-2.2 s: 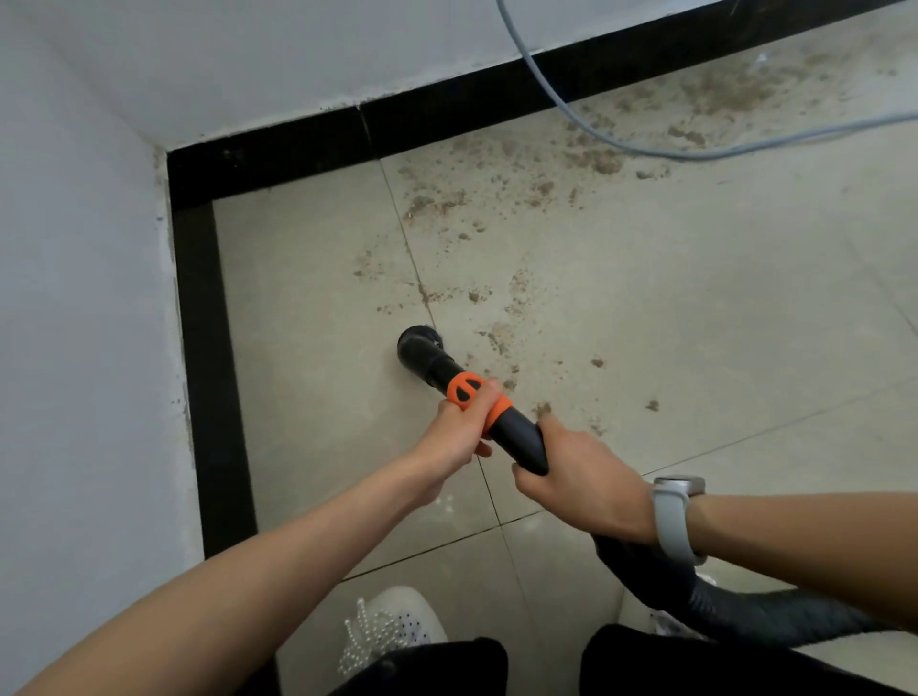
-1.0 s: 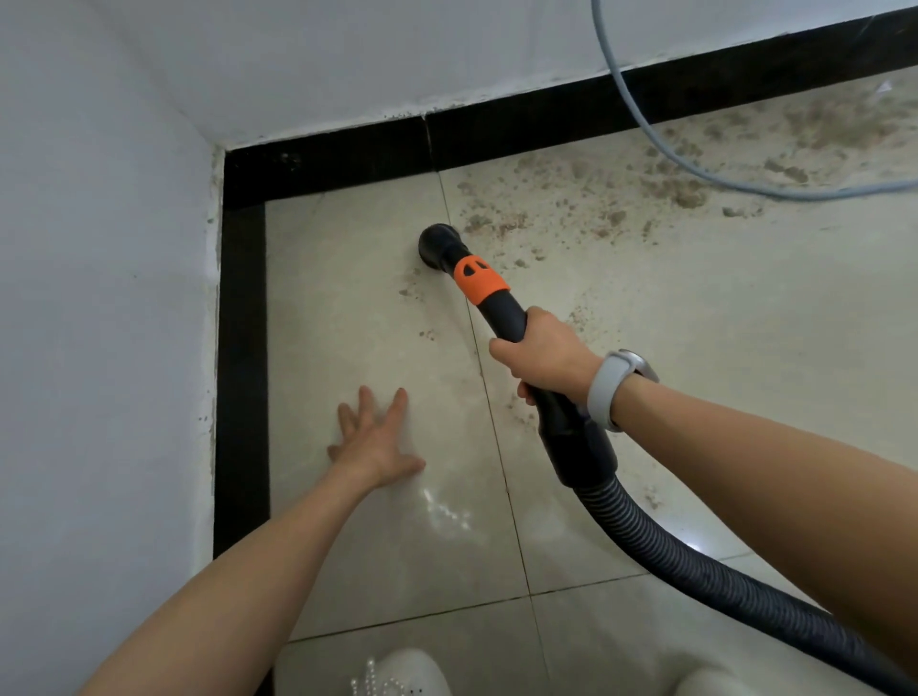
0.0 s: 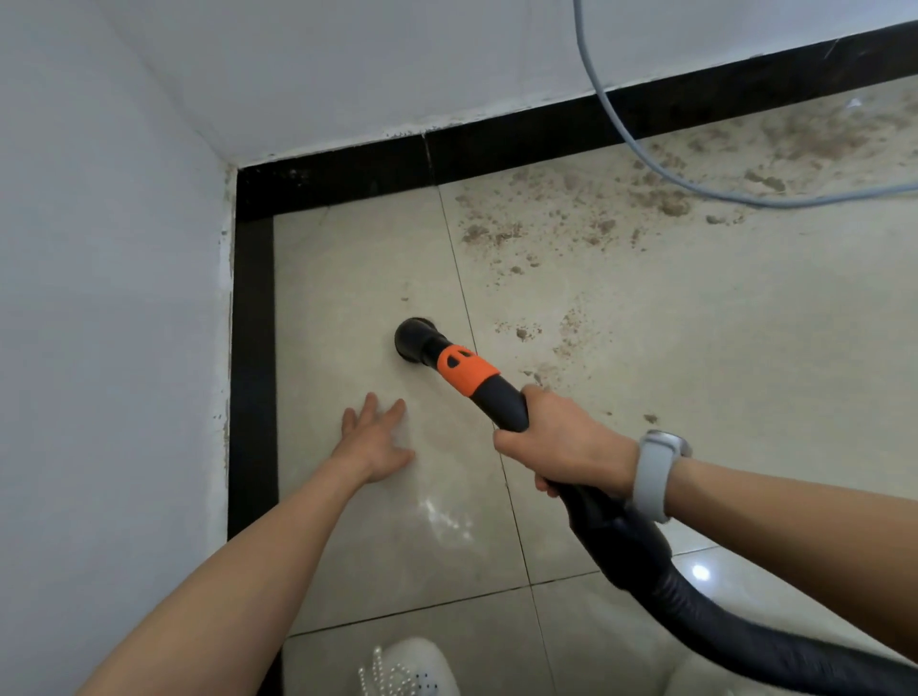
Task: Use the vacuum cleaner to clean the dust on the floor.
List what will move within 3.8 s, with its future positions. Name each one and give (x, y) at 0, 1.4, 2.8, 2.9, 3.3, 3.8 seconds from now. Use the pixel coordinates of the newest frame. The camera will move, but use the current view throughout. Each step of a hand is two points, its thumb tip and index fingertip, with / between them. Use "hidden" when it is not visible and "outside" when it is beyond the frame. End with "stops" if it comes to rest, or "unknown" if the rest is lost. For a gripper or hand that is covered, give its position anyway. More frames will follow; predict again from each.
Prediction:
black vacuum hose wand with orange collar and round brush nozzle: (473, 376) (556, 414) (830, 593) (819, 610) (763, 681) (674, 645)
left hand: (412, 448)/(397, 393) (491, 438)/(507, 349) (555, 538)/(539, 465) (547, 541)/(526, 464) (541, 552)/(515, 474) (529, 534)/(509, 469)
right hand: (500, 434)/(510, 424) (572, 481)/(594, 477) (806, 618)/(820, 607) (801, 643)/(815, 630) outside (678, 685)/(696, 661)

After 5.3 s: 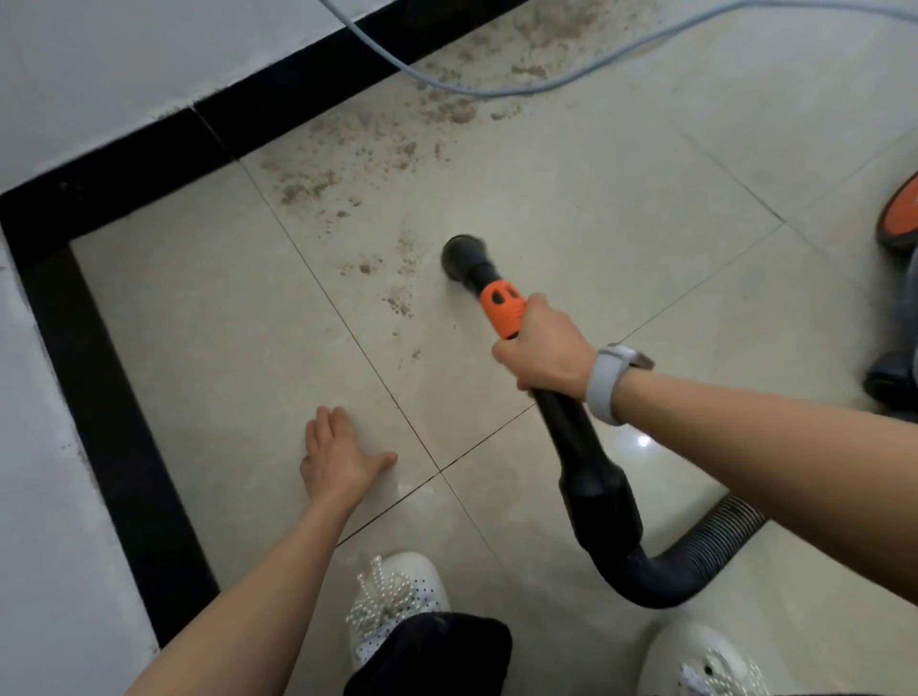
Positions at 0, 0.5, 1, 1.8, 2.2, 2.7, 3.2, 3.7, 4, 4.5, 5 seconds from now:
black vacuum hose wand with orange collar and round brush nozzle: (506, 314) (456, 435) (466, 438) (531, 303) (429, 359) (452, 362) (451, 317) (411, 289) (386, 292) (406, 339) (457, 326)
left hand: (391, 450)/(335, 408) (333, 436)/(303, 422) (388, 399)/(375, 379) (397, 442)/(353, 387) (395, 443)/(348, 386) (395, 444)/(345, 388) (395, 443)/(346, 387) (367, 414)/(327, 373) (344, 403)/(303, 364) (314, 406)/(274, 375) (360, 392)/(321, 347)
right hand: (503, 346)/(517, 326) (462, 460)/(472, 434) (476, 461)/(486, 437) (520, 332)/(534, 319) (438, 382)/(450, 359) (456, 387)/(469, 364) (451, 343)/(464, 321) (414, 315)/(424, 293) (395, 317)/(402, 295) (409, 364)/(417, 344) (459, 351)/(466, 333)

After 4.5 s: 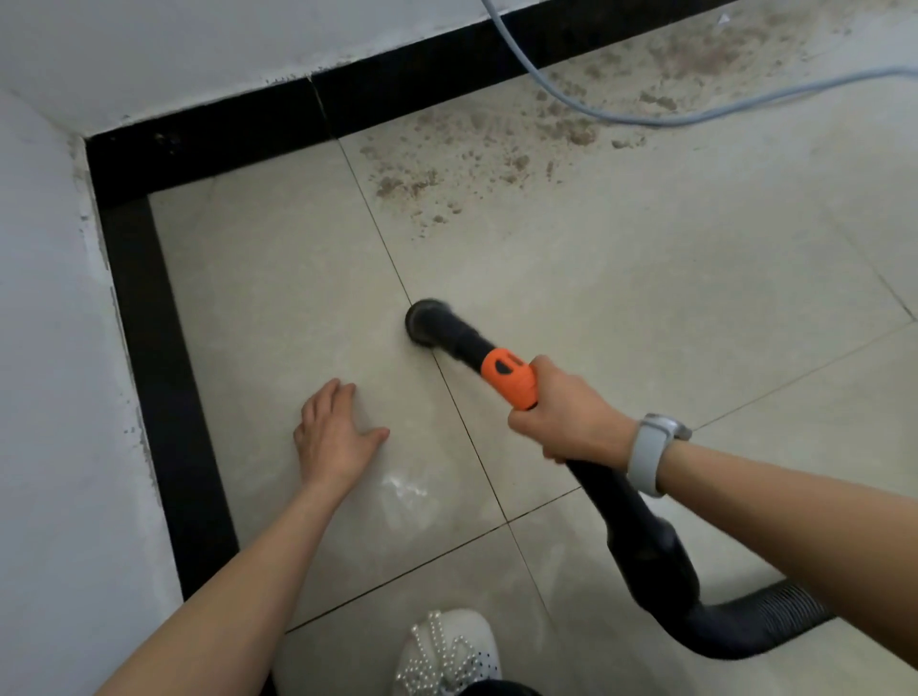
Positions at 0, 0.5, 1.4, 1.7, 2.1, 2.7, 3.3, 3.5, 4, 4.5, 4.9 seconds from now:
black vacuum hose wand with orange collar and round brush nozzle: (514, 382) (572, 379) (624, 637) (628, 514) (625, 364) (651, 246) (531, 250) (541, 206) (482, 242) (468, 205) (448, 257)
left hand: (382, 422)/(344, 380) (432, 417)/(397, 360) (421, 485)/(383, 436) (408, 462)/(373, 424) (455, 409)/(425, 367) (481, 377)/(465, 307) (415, 248)/(385, 217) (389, 223)/(353, 185) (386, 271)/(337, 234) (386, 194)/(392, 209) (400, 211)/(388, 221)
right hand: (513, 411)/(523, 389) (572, 409)/(580, 389) (639, 672)/(643, 636) (634, 554)/(641, 528) (622, 396)/(633, 381) (633, 275)/(652, 265) (538, 275)/(547, 256) (546, 228)/(560, 211) (493, 259)/(496, 234) (470, 224)/(482, 203) (485, 298)/(501, 281)

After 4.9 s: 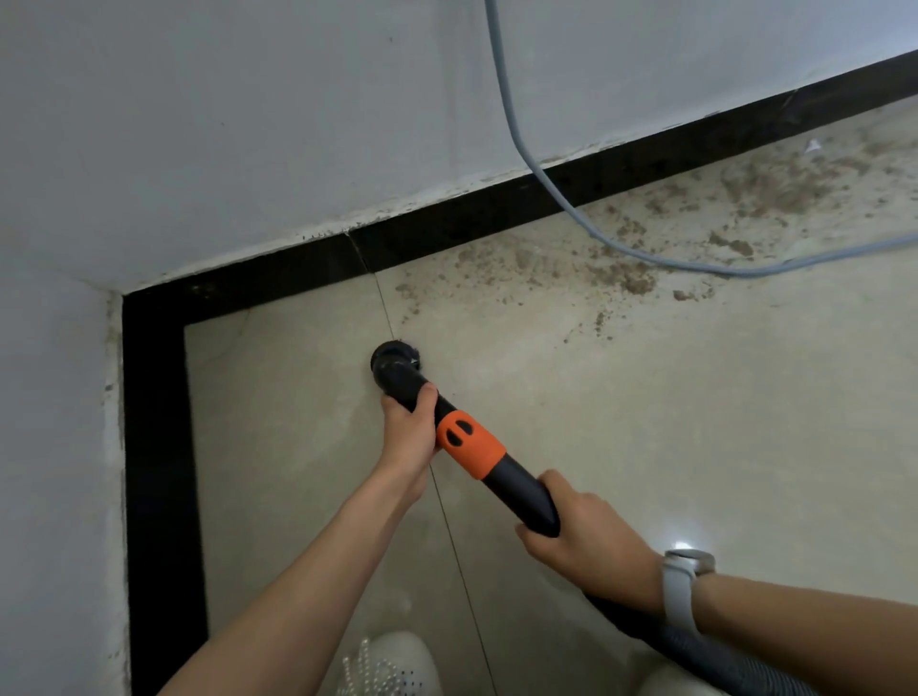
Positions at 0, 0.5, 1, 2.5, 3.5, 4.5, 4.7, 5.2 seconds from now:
black vacuum hose wand with orange collar and round brush nozzle: (475, 449) (446, 352) (467, 333) (488, 392) (546, 372) (567, 363) (579, 369) (574, 314)
left hand: (428, 384)/(416, 382) (444, 315)/(419, 324) (464, 300)/(443, 309) (479, 356)/(459, 365) (538, 333)/(521, 344) (567, 343)/(551, 351) (582, 346)/(558, 354) (578, 292)/(555, 301)
right hand: (513, 521)/(532, 500) (476, 412)/(492, 398) (498, 390)/(510, 378) (520, 462)/(539, 445) (570, 448)/(588, 433) (595, 438)/(618, 427) (603, 446)/(626, 436) (590, 385)/(611, 376)

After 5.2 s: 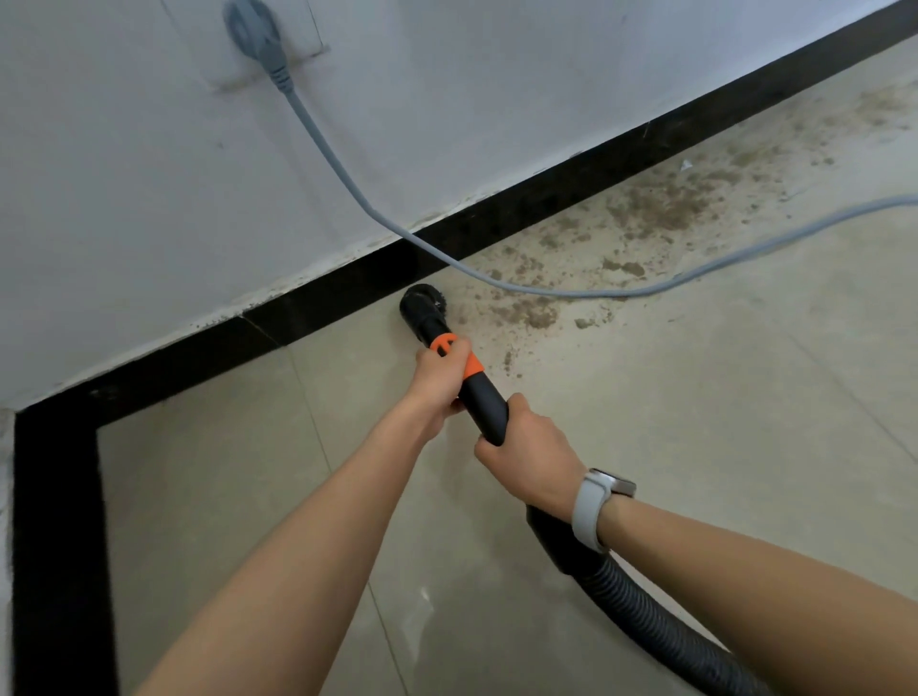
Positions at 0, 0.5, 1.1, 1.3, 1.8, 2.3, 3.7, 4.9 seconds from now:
black vacuum hose wand with orange collar and round brush nozzle: (463, 363) (499, 460) (497, 508) (500, 538) (438, 633) (587, 512) (517, 403) (521, 311)
left hand: (466, 340)/(454, 350) (496, 430)/(480, 441) (488, 476)/(474, 487) (485, 504)/(472, 520) (418, 592)/(406, 608) (571, 471)/(547, 478) (515, 383)/(488, 379) (524, 298)/(499, 299)
right hand: (482, 434)/(502, 421) (535, 553)/(547, 532) (545, 606)/(554, 578) (555, 636)/(562, 606) (475, 679)/(479, 647) (599, 582)/(619, 566) (538, 479)/(563, 473) (524, 378)/(545, 379)

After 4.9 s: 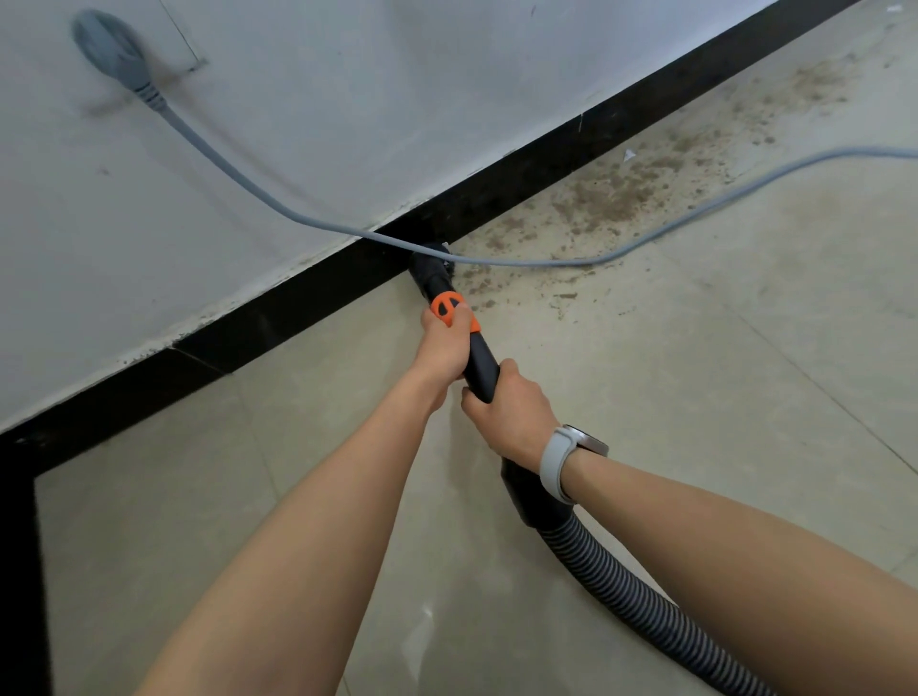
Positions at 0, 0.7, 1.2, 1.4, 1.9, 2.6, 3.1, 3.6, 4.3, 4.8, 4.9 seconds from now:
black vacuum hose wand with orange collar and round brush nozzle: (459, 319) (491, 331) (519, 368) (542, 356) (514, 456) (722, 371) (722, 388) (724, 370) outside outside outside
left hand: (461, 304)/(440, 308) (494, 314)/(478, 319) (518, 354)/(502, 355) (546, 341)/(522, 344) (510, 434)/(487, 431) (726, 353)/(679, 351) (737, 374)/(677, 371) (725, 352)/(685, 345) (701, 562)/(686, 495) (736, 656)/(724, 580) (747, 675)/(735, 592)
right hand: (464, 388)/(488, 388) (499, 401)/(524, 401) (535, 446)/(564, 442) (555, 436)/(576, 434) (546, 553)/(569, 548) (733, 459)/(757, 468) (751, 477)/(765, 482) (723, 405)/(743, 392) (907, 666)/outside outside outside

